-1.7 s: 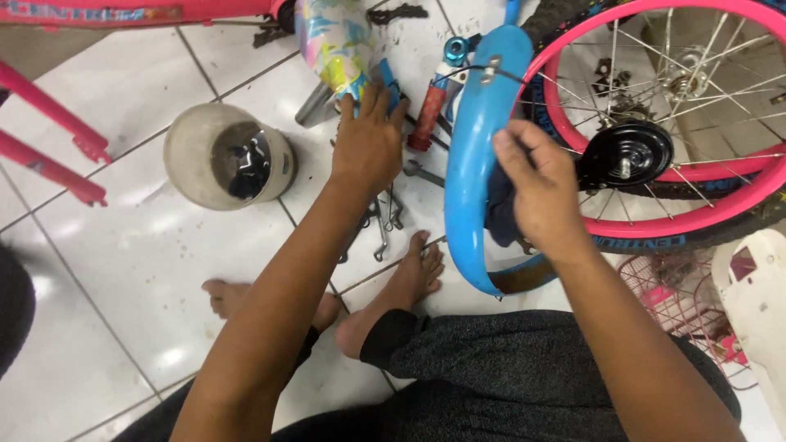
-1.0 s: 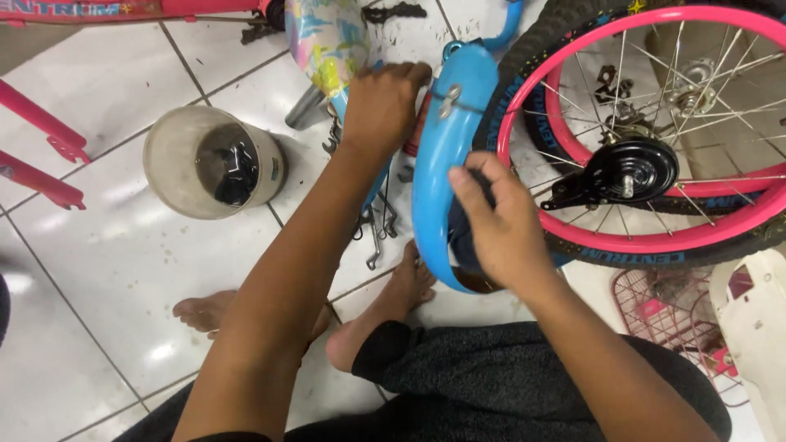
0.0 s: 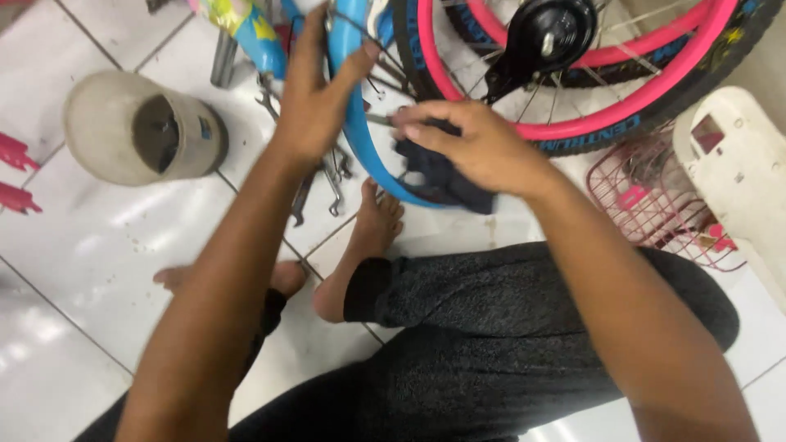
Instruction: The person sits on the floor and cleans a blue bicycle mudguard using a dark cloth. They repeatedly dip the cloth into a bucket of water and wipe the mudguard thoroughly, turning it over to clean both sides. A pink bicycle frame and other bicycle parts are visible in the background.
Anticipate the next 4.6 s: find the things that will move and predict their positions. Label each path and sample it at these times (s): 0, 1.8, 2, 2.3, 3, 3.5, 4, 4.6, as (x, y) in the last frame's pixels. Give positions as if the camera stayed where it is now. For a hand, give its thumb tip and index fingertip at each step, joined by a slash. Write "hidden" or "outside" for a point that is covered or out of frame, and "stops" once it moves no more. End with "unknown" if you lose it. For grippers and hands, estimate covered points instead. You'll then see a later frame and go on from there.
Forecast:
blue bicycle mudguard with wire stay: (354, 117) (50, 261) (26, 296) (95, 285) (98, 300) (115, 302) (128, 289) (110, 296)
dark navy cloth: (442, 172) (281, 337) (279, 325) (229, 293) (186, 315) (156, 297) (203, 249) (207, 237)
left hand: (368, 56)/(333, 3) outside outside outside outside/(3, 241) (45, 265)/(75, 241) (44, 277)/(87, 245) (42, 293)/(96, 243)
right hand: (410, 135)/(395, 120) (271, 359)/(287, 348) (250, 346)/(242, 314) (221, 341)/(219, 284) (179, 358)/(167, 299) (150, 320)/(137, 278) (189, 254)/(194, 245) (226, 244)/(203, 241)

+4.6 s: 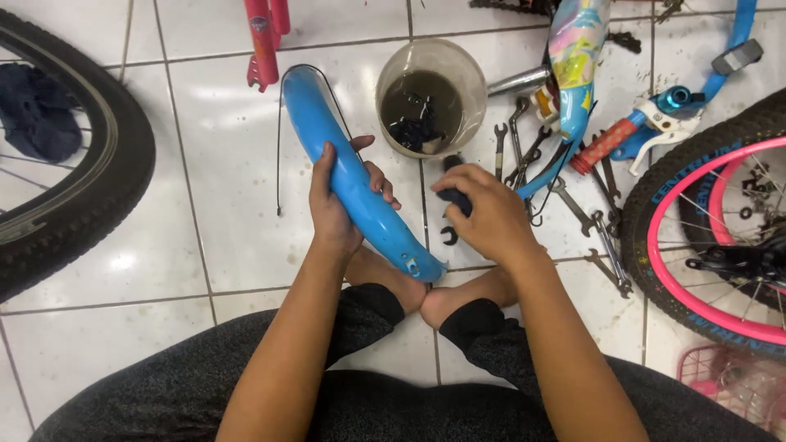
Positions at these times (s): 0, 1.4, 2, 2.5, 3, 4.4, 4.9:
dark navy cloth: (454, 196) (515, 180) stops
dark wet wiping cloth: (415, 126) (407, 109) (409, 101) (414, 99) (419, 97) (430, 111) (434, 105)
left hand: (321, 146)/(368, 136) (322, 152)/(369, 148) (328, 151)/(375, 145) (333, 150)/(378, 144) stops
right hand: (455, 210)/(437, 194) (403, 154)/(418, 100) (389, 87)/(419, 100) (407, 94)/(421, 91) (420, 114)/(436, 57) (420, 98)/(415, 85) (430, 74)/(426, 132)

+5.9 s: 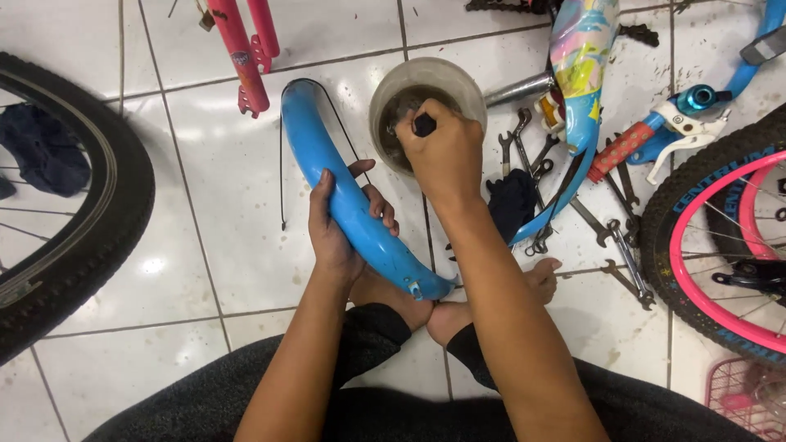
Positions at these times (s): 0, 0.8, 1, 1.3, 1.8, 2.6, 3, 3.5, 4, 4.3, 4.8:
blue bicycle mudguard with wire stay: (349, 206) (345, 203) (346, 202) (346, 201) (349, 202) (349, 198) (361, 210) (326, 223) (383, 220) (334, 262) (323, 274)
dark wet wiping cloth: (422, 125) (452, 112) (457, 108) (454, 106) (445, 110) (416, 99) (472, 106) (510, 152) (350, 305) (424, 214) (373, 279)
left hand: (320, 172)/(369, 160) (320, 170)/(370, 158) (320, 170)/(371, 158) (320, 170)/(371, 158) (323, 172)/(373, 161) (324, 172)/(388, 169) (382, 225)/(429, 225) (318, 338)/(324, 300) (328, 348)/(320, 342) (319, 357)/(301, 351) (308, 366)/(284, 362)
right hand: (416, 108)/(422, 137) (428, 134)/(447, 85) (435, 123)/(454, 79) (439, 95)/(441, 79) (430, 78)/(414, 115) (386, 112)/(417, 51) (446, 121)/(467, 78) (484, 168)/(509, 117) (315, 300)/(315, 282) (401, 215)/(408, 184) (326, 321)/(360, 259)

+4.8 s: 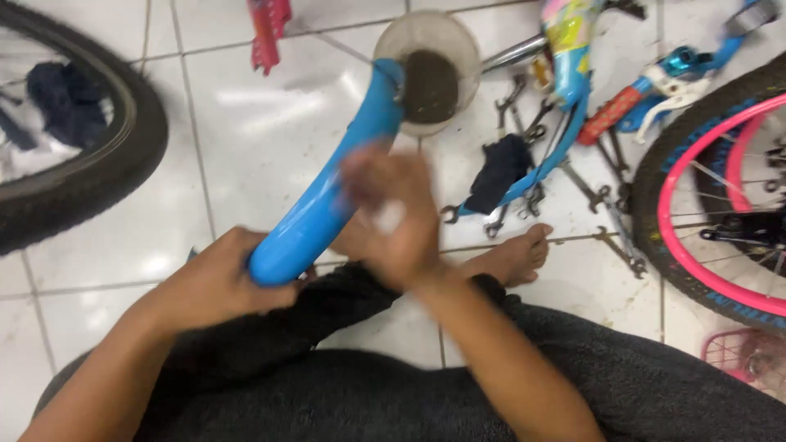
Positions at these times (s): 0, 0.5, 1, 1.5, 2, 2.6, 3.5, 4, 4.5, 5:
blue bicycle mudguard with wire stay: (319, 209) (316, 187) (309, 212) (322, 231) (292, 242) (297, 255) (310, 258) (296, 270) (300, 258) (305, 251)
dark wet wiping cloth: (362, 187) (310, 240) (384, 139) (429, 149) (384, 198) (380, 171) (401, 155) (326, 229) (359, 197) (397, 163)
left hand: (302, 292)/(280, 290) (297, 299)/(276, 292) (303, 292)/(281, 291) (291, 324)/(300, 308) (287, 287)/(320, 269) (275, 203)/(307, 292) (295, 225)/(303, 304) (284, 216)/(301, 290) (284, 212)/(303, 296) (278, 213)/(310, 290)
right hand: (319, 224)/(351, 166) (286, 254)/(272, 240) (351, 137)/(357, 109) (418, 142)/(419, 117) (331, 212)/(377, 173) (345, 170)/(368, 155) (370, 153)/(376, 145) (306, 237)/(315, 216) (334, 207)/(335, 193) (376, 158)/(382, 128)

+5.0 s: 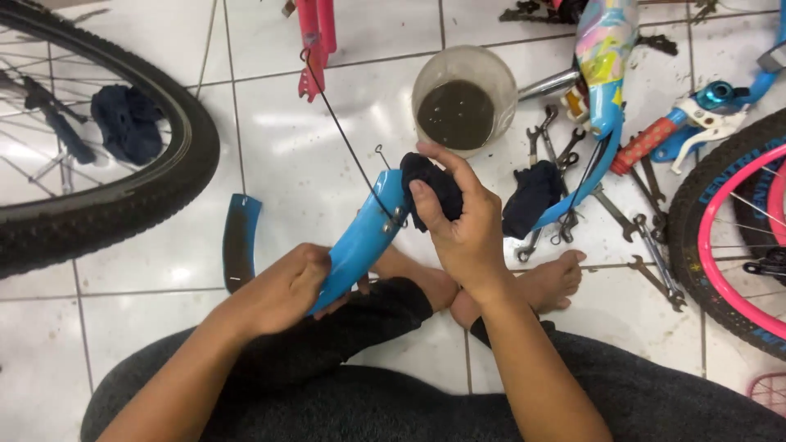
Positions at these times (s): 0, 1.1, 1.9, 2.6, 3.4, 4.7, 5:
blue bicycle mudguard with wire stay: (338, 270) (317, 266) (303, 264) (358, 226) (331, 179) (412, 206) (400, 202)
dark wet wiping cloth: (431, 190) (349, 226) (344, 217) (441, 176) (344, 240) (475, 191) (466, 177)
left hand: (318, 234)/(338, 308) (294, 192)/(340, 271) (265, 182)/(335, 256) (291, 228)/(328, 290) (207, 222)/(311, 287) (281, 259)/(346, 318) (248, 285)/(325, 317)
right hand: (412, 186)/(417, 156) (335, 237)/(330, 211) (317, 227)/(323, 189) (435, 153)/(442, 131) (317, 258)/(306, 216) (464, 172)/(487, 94) (464, 158)/(474, 99)

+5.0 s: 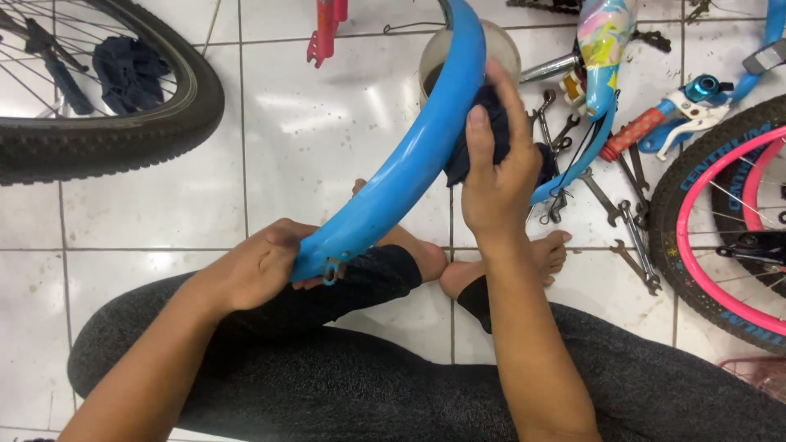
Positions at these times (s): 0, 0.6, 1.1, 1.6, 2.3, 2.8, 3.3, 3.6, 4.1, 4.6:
blue bicycle mudguard with wire stay: (418, 160) (392, 165) (384, 184) (396, 198) (549, 220) outside outside (716, 229) (623, 134) (575, 114)
dark wet wiping cloth: (479, 138) (465, 146) (506, 111) (570, 170) (695, 300) hidden outside outside (599, 248) (584, 221)
left hand: (275, 224)/(336, 279) (282, 198)/(330, 278) (283, 199)/(325, 302) (265, 262)/(324, 350) (420, 308)/(405, 329) unknown
right hand: (479, 117)/(489, 67) (436, 132)/(448, 101) (499, 89)/(498, 50) (535, 151)/(532, 87) (637, 262)/(679, 224) unknown

